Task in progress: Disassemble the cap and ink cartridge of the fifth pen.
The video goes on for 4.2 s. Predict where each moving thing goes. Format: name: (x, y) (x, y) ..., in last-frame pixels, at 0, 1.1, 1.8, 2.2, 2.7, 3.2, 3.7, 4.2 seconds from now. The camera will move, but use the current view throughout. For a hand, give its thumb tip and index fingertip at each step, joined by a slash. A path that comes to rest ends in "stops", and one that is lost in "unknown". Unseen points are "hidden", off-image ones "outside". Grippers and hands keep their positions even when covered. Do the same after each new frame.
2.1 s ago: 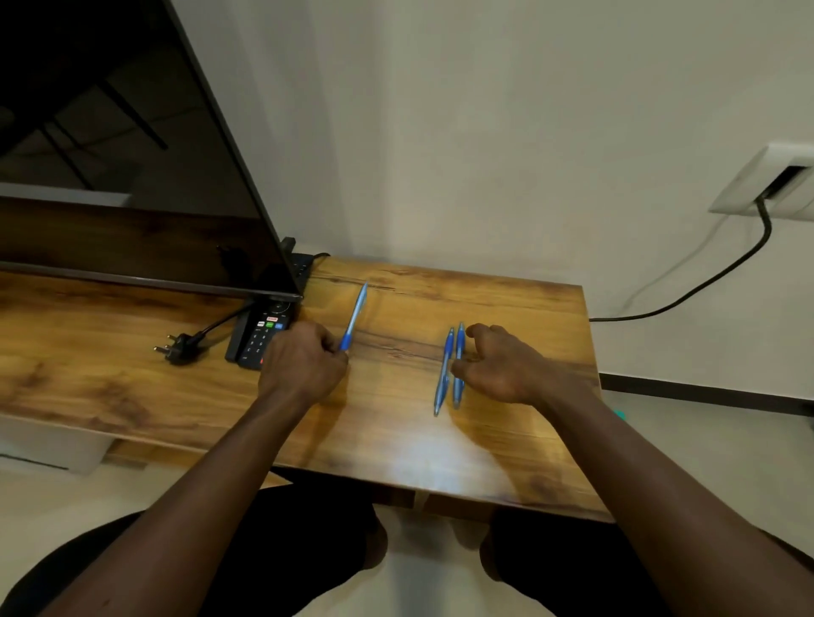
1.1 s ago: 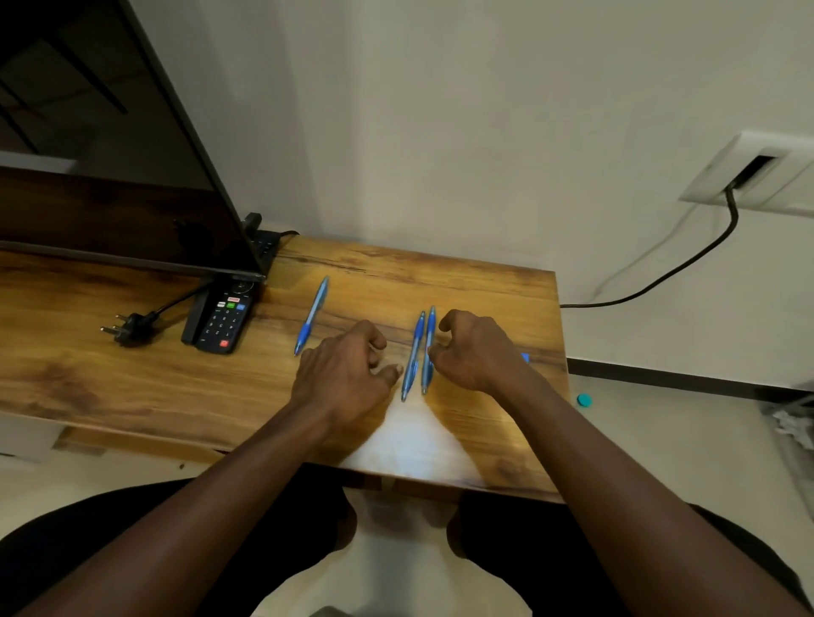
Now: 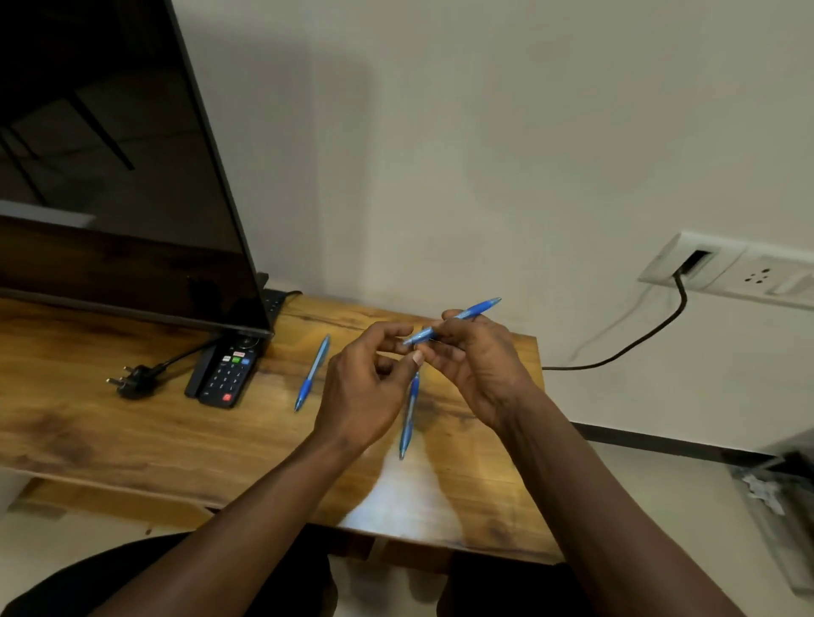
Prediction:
blue pen: (452, 322) (519, 293) (528, 319) (528, 316) (532, 320) (499, 325) (478, 358) (459, 426)
blue pen: (410, 415) (410, 415) (410, 415) (410, 415) (452, 379) (439, 424) stops
tiny translucent pen cap: (408, 342) (454, 306) hidden hidden hidden hidden hidden hidden
thin metal pin: hidden hidden hidden hidden (503, 340) (499, 368) (495, 395) (492, 420)
left hand: (419, 351)/(413, 327) (446, 307)/(450, 306) (437, 391)/(446, 389) (425, 419)/(428, 414) (432, 420)/(437, 396) (454, 341)/(447, 326) (452, 396)/(454, 389) (457, 464)/(446, 464)
right hand: (434, 330)/(438, 318) (500, 286)/(502, 279) (501, 319)/(501, 316) (500, 318)/(498, 315) (504, 321)/(504, 319) (469, 336)/(473, 328) (472, 358)/(468, 358) (514, 412)/(521, 423)

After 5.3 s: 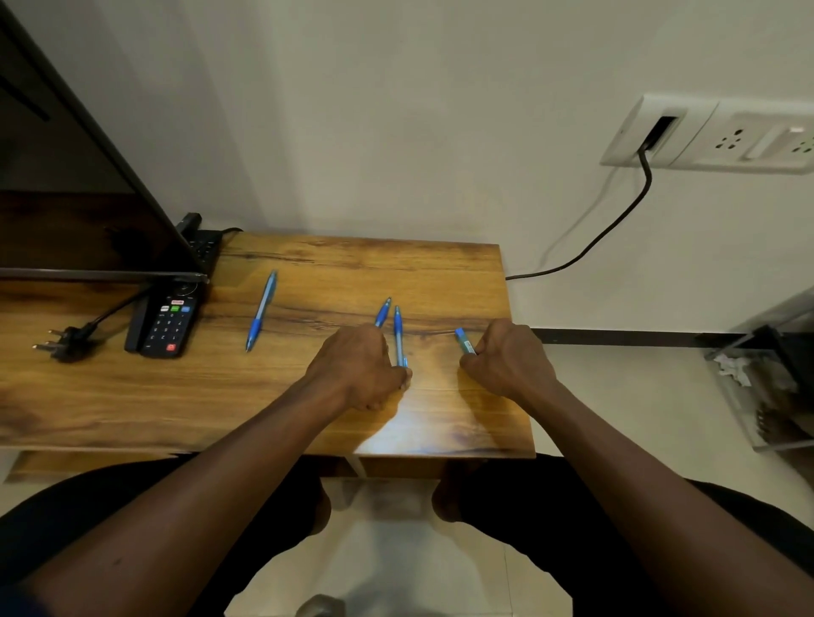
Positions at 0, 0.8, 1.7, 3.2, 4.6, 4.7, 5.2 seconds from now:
slim teal refill case: (468, 347) (425, 331) (430, 333) (447, 302) (384, 227) (379, 224) (390, 209)
small blue case cap: (459, 333) (417, 314) hidden (431, 364) stops
thin metal pin: hidden (447, 338) (465, 345) hidden hidden hidden hidden
left hand: (411, 370)/(388, 381) (413, 318)/(416, 316) (411, 313)/(412, 317) (435, 301)/(442, 301) (360, 255)/(374, 256) (359, 252)/(371, 250) (353, 236)/(372, 232)
right hand: (463, 355)/(481, 349) (418, 347)/(423, 336) (426, 338)/(423, 338) (445, 311)/(444, 306) (379, 226)/(386, 200) (375, 222)/(381, 192) (382, 211)/(392, 187)

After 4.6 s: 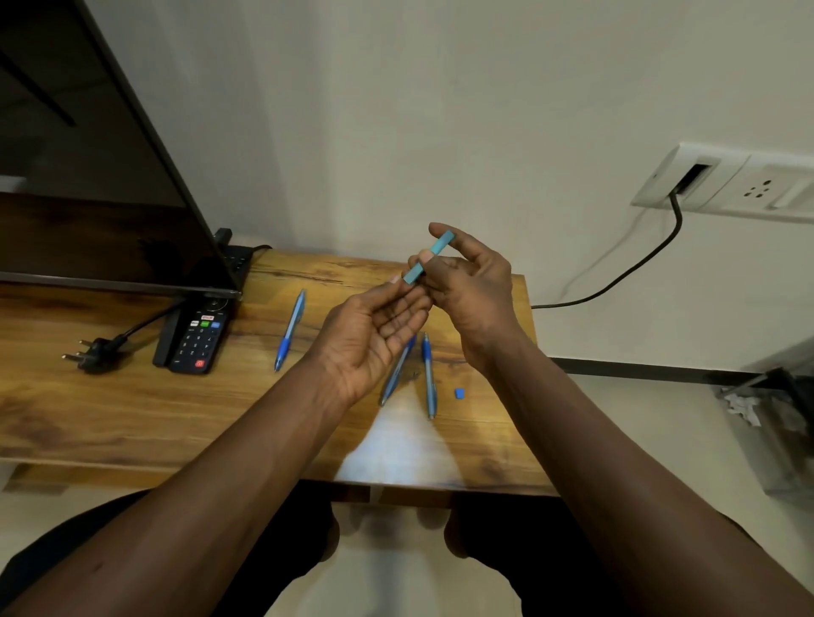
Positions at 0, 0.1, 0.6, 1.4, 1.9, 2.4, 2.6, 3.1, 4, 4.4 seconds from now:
slim teal refill case: (429, 257) (424, 254) (433, 239) (436, 271) (439, 275) (428, 283) (428, 282) (448, 275) (441, 308) (443, 307)
left hand: (404, 284)/(417, 285) (403, 281)/(414, 279) (398, 264)/(417, 261) (403, 305)/(421, 284) (414, 289)/(421, 289) (390, 297)/(423, 289) (396, 293)/(425, 287) (401, 298)/(429, 290) (404, 311)/(429, 308) (406, 315)/(431, 313)
right hand: (425, 257)/(431, 231) (421, 252)/(428, 223) (427, 241)/(436, 218) (426, 269)/(428, 269) (429, 275)/(427, 271) (425, 284)/(421, 283) (426, 282)/(420, 282) (449, 275)/(444, 273) (436, 311)/(430, 308) (437, 308)/(431, 302)

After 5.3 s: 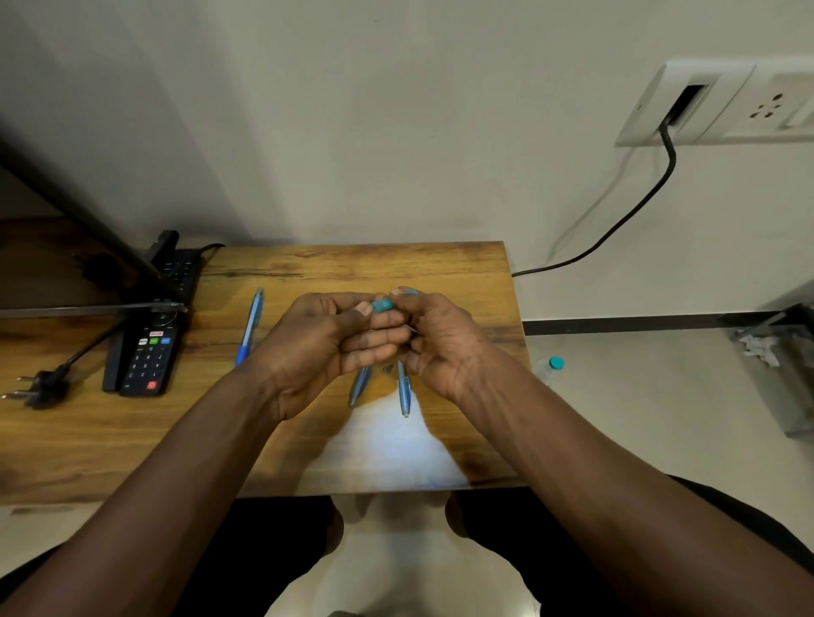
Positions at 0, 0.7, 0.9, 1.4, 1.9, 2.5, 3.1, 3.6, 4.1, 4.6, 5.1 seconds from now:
slim teal refill case: (389, 303) (400, 285) (409, 281) (454, 321) (461, 354) (464, 357) (454, 373) stops
thin metal pin: (412, 328) hidden hidden hidden (443, 349) (442, 348) (401, 325) (400, 324) (399, 323) (397, 321) (399, 329)
left hand: (368, 310)/(392, 306) (378, 281)/(410, 284) (373, 280)/(394, 273) (351, 269)/(387, 277) (359, 283)/(388, 260) (360, 289)/(381, 265) (368, 294)/(346, 223) (368, 310)/(360, 245) (354, 305)/(378, 264) (350, 292)/(365, 277) (341, 304)/(341, 284)
right hand: (386, 299)/(377, 299) (400, 286)/(397, 282) (408, 280)/(392, 283) (449, 314)/(448, 318) (456, 345)/(473, 345) (458, 350)/(479, 371) (385, 306)/(373, 316) (373, 327)/(363, 323) (369, 316)/(363, 325) (385, 294)/(376, 298) (365, 288)/(361, 296)

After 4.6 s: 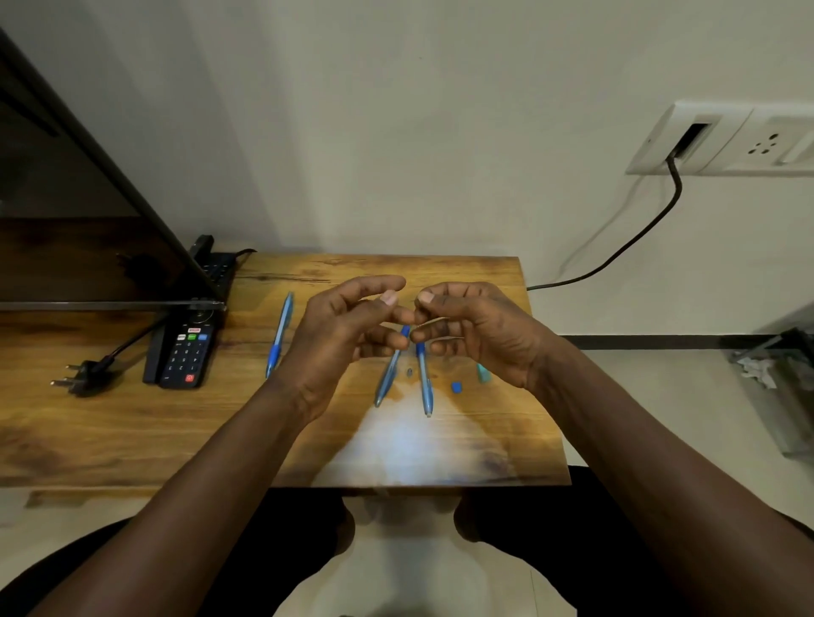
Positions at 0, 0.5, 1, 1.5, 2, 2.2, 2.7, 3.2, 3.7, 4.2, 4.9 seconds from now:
slim teal refill case: (483, 373) (483, 373) (483, 373) (483, 373) (480, 349) (461, 343) (458, 333) (464, 341) (475, 336) (479, 331) (526, 305)
left hand: (392, 294)/(403, 282) (379, 305)/(380, 287) (385, 311)/(385, 309) (394, 309)/(401, 316) (426, 322)/(431, 329) (434, 328)/(437, 331) (432, 322)/(435, 325) (426, 322)/(431, 324) (445, 331)/(447, 333) (450, 330)/(451, 330) (468, 365)/(481, 356)
right hand: (421, 297)/(410, 302) (401, 292)/(396, 299) (396, 302)/(392, 314) (464, 352)/(486, 336) (476, 360)/(481, 341) (462, 359)/(458, 339) (458, 350)/(452, 327) (461, 349)/(457, 335) (473, 334)/(469, 325) (470, 329)/(470, 332) (505, 300)/(504, 305)

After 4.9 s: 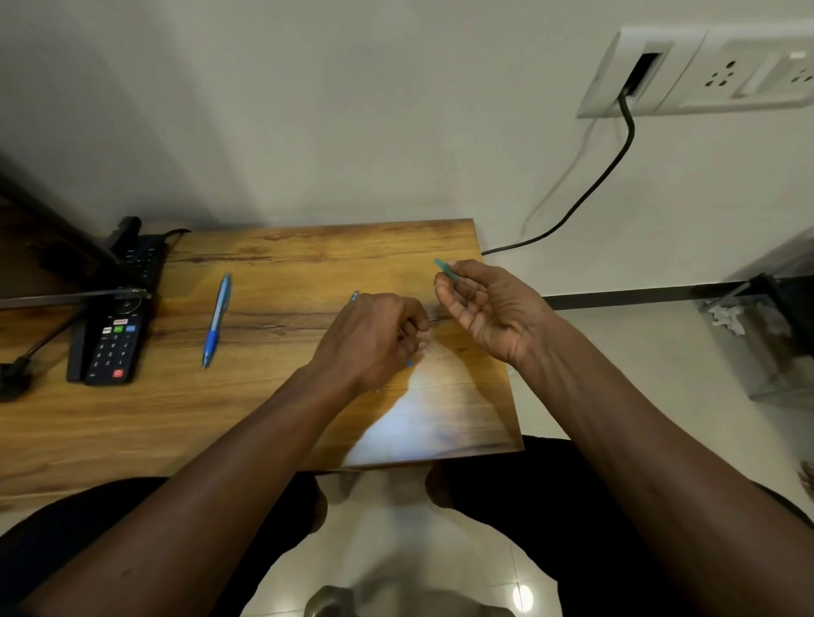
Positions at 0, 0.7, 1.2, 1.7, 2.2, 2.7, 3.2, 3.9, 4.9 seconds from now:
slim teal refill case: (448, 270) (504, 255) (505, 254) (508, 256) (499, 261) (482, 261) (581, 353) (609, 534) (630, 531)
left hand: (414, 337)/(427, 327) (438, 334)/(440, 337) (433, 336)/(430, 334) (428, 333)/(432, 335) (428, 338)/(421, 345) (417, 342)/(421, 344) (452, 438)/(433, 366) (428, 462)/(423, 440) (421, 459)/(422, 443)
right hand: (445, 266)/(446, 271) (456, 252)/(457, 256) (461, 248)/(462, 251) (461, 247)/(461, 248) (455, 244)/(454, 246) (458, 242)/(454, 244) (502, 267)/(491, 266) (513, 330)/(498, 323) (508, 316)/(491, 311)

